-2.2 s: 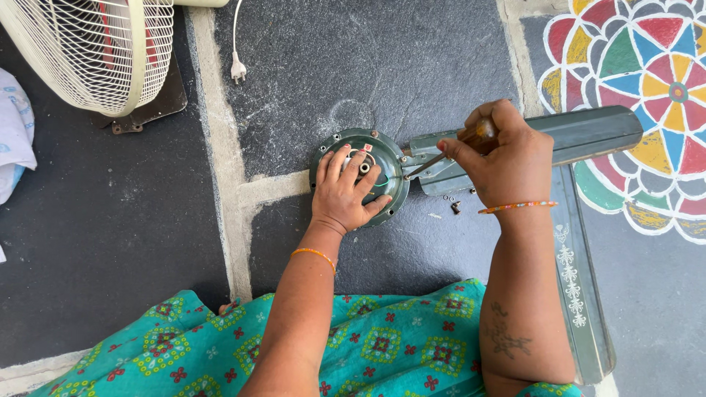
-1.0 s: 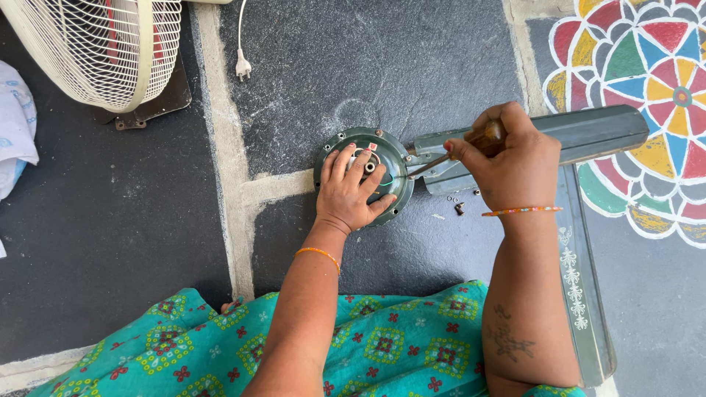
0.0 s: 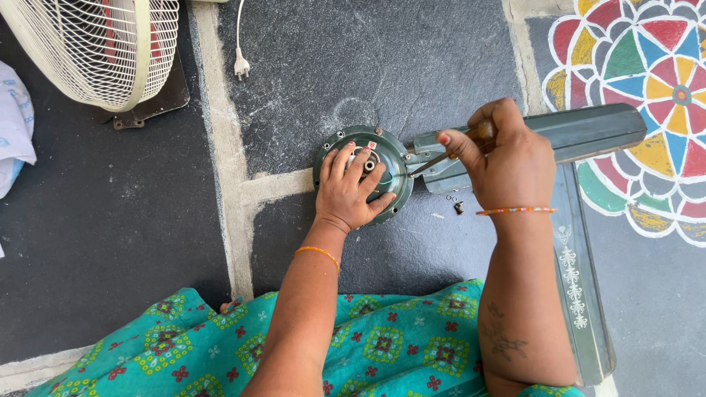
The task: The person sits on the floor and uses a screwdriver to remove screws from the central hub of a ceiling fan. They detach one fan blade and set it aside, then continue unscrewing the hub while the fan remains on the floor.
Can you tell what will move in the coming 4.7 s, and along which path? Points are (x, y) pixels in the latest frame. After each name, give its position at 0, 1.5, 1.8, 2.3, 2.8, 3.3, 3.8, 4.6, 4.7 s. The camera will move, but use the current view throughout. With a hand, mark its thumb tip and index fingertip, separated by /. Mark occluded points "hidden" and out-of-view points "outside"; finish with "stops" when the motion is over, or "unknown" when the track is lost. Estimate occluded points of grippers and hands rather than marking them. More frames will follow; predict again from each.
screwdriver with amber handle: (457, 149) (492, 139) (493, 130) (491, 132) (489, 135) (491, 138) (487, 139) (497, 155) (492, 154)
right hand: (444, 139)/(481, 129) (477, 123)/(524, 87) (480, 121)/(504, 73) (488, 119)/(498, 84) (477, 118)/(491, 95) (474, 108)/(495, 99) (490, 106)/(496, 107) (504, 127)/(517, 75) (506, 133)/(495, 99)

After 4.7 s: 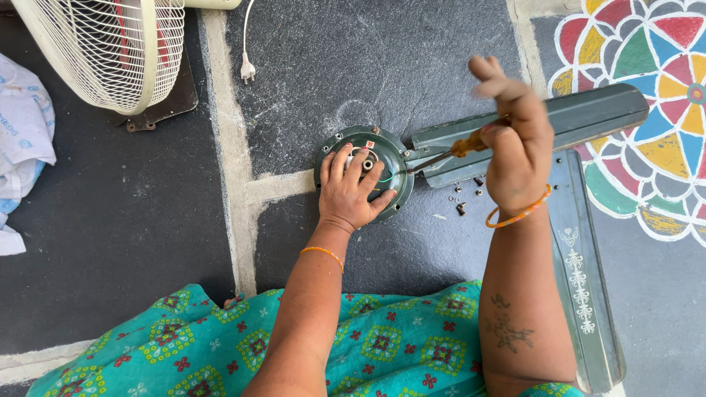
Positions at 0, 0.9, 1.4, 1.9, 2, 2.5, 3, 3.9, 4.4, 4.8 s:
screwdriver with amber handle: (461, 149) (467, 134) (474, 149) (435, 193) (436, 207) (389, 220) stops
small metal screw: (410, 171) (410, 171) (410, 171) (410, 171) (410, 171) (410, 171) (410, 170) (412, 166) (431, 164) (457, 176)
right hand: (497, 131)/(484, 98) (498, 119)/(492, 102) (503, 140)/(514, 139) (451, 166)/(450, 163) (455, 192)/(458, 179) (423, 172)/(428, 169) (410, 168)/(419, 165) (417, 170)/(413, 162) (435, 167)/(438, 155) (516, 185)/(513, 176)

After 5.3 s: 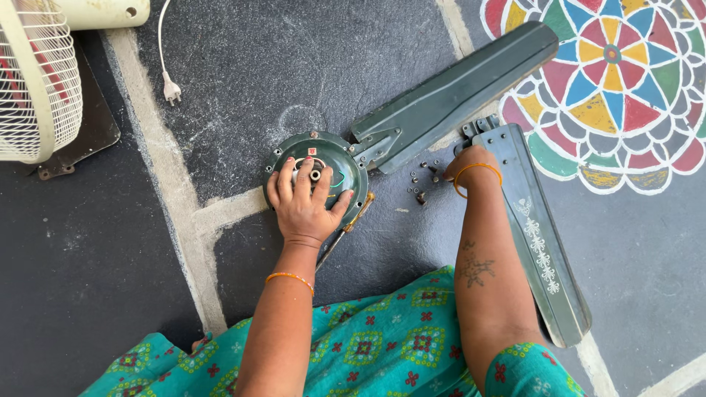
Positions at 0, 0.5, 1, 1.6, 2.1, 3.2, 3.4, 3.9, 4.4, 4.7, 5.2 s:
screwdriver with amber handle: (349, 227) (349, 227) (349, 227) (349, 227) (349, 227) (337, 246) (337, 240) (479, 286) (448, 265) (441, 266) (466, 294)
left hand: (349, 188)/(327, 169) (350, 189)/(329, 169) (349, 186)/(329, 166) (348, 188)/(327, 167) (347, 194)/(330, 158) (230, 312)/(200, 256) (235, 305)/(208, 249) (238, 307)/(209, 248) (238, 328)/(212, 269) (250, 343)/(233, 284) (149, 361)/(120, 298)
right hand: (446, 178)/(461, 170) (456, 160)/(455, 145) (449, 129)/(455, 97) (428, 123)/(426, 115) (374, 173)/(366, 163) (370, 238)/(374, 218) (369, 222)/(370, 209) (462, 222)/(476, 216) (425, 231)/(449, 216) (419, 232)/(441, 215) (440, 223)/(463, 211)

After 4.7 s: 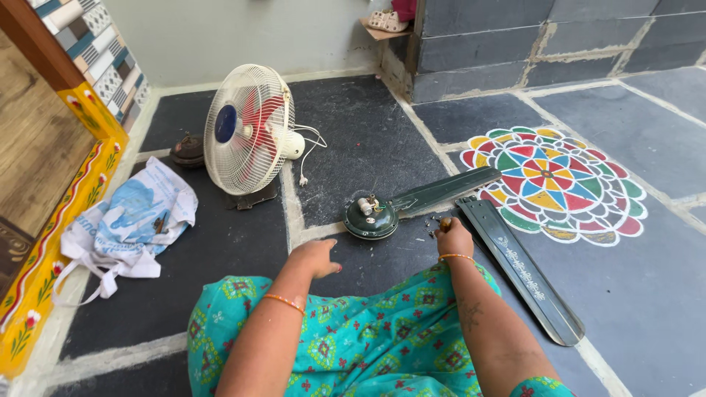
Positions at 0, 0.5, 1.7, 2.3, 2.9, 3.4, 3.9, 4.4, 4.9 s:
screwdriver with amber handle: (445, 225) (445, 202) (406, 151) (392, 188) (419, 127) (405, 138) (402, 138) stops
left hand: (339, 270)/(333, 239) (312, 211)/(308, 188) (356, 214)/(361, 187) (357, 221)/(366, 195) (352, 226)/(365, 205) (351, 230)/(362, 209) (348, 224)/(363, 210) (350, 217)/(363, 203) (360, 211)/(371, 199)
right hand: (436, 230)/(448, 222) (436, 196)/(448, 194) (405, 169)/(412, 172) (397, 208)/(400, 200) (420, 148)/(425, 147) (400, 151)/(406, 155) (397, 152)/(403, 155) (397, 161)/(404, 144) (397, 164)/(401, 145)

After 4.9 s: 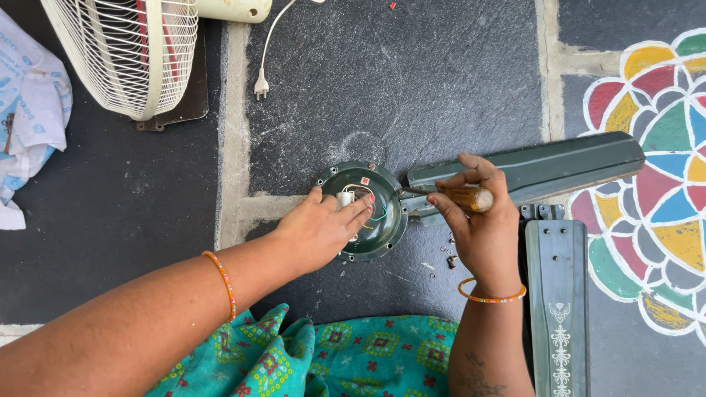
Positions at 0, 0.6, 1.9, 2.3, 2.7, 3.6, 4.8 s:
screwdriver with amber handle: (452, 195) (447, 197) (441, 196) (431, 189) (433, 186) (430, 180) (453, 181)
right hand: (433, 197)/(464, 160) (430, 198)/(460, 163) (421, 200)/(452, 167) (416, 192)/(461, 153) (420, 186)/(458, 150) (423, 172)/(460, 143) (458, 170)/(506, 165)

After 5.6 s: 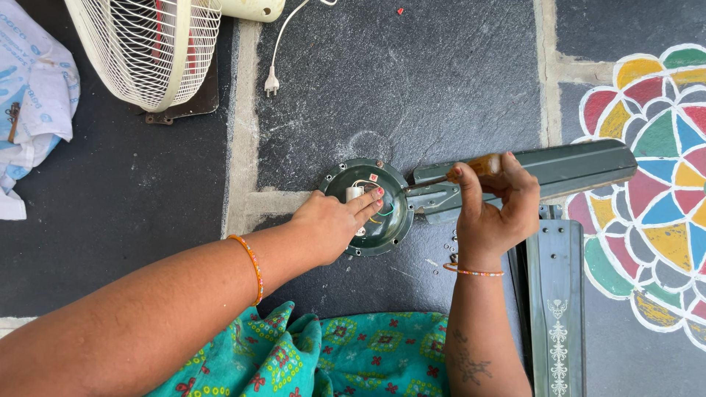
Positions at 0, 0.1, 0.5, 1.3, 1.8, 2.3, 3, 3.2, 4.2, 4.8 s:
screwdriver with amber handle: (459, 173) (456, 172) (462, 172) (462, 173) (471, 184) (480, 182) (472, 191) (475, 187) (473, 182) (477, 189)
left hand: (335, 234)/(377, 199) (335, 234)/(377, 199) (334, 236)/(378, 198) (337, 250)/(379, 198) (337, 249)/(377, 199) (337, 258)/(377, 208) (343, 263)/(373, 208) stops
right hand: (458, 164)/(504, 158) (457, 160)/(500, 154) (472, 165)/(506, 154) (486, 168)/(489, 139) (500, 180)/(496, 169) (516, 184)/(521, 162) (473, 175)/(497, 172) (485, 173)/(502, 169) (467, 178)/(496, 164) (492, 169)/(507, 164)

